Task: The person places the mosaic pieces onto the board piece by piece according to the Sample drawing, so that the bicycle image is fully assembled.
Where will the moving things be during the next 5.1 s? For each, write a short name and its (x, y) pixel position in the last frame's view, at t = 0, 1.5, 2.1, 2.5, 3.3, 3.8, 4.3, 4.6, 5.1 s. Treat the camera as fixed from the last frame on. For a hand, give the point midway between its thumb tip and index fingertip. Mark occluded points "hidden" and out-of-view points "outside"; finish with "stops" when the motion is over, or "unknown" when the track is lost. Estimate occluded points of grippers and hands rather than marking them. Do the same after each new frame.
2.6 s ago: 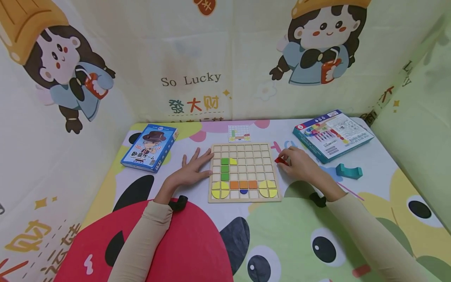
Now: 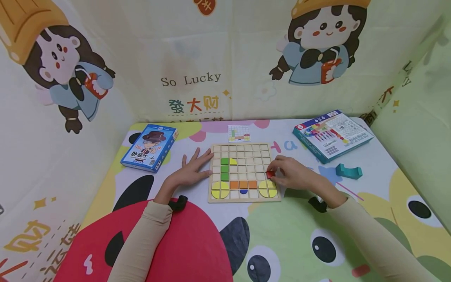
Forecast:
red quarter-circle mosaic piece: hidden hidden (294, 165) (290, 163) (287, 163) (284, 165) stops
right hand: (270, 178) (270, 177) (282, 169) (284, 166) (284, 167) (283, 169) (284, 170) (284, 169) (288, 169)

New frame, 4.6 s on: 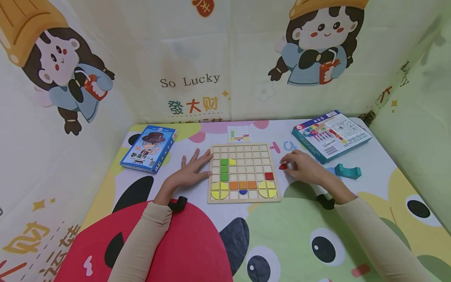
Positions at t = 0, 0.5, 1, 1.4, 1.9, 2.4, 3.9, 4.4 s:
red quarter-circle mosaic piece: (283, 167) (283, 167) (283, 167) (281, 168) (273, 171) (262, 176) stops
right hand: (284, 169) (287, 169) (288, 169) (285, 169) (275, 174) (265, 178) stops

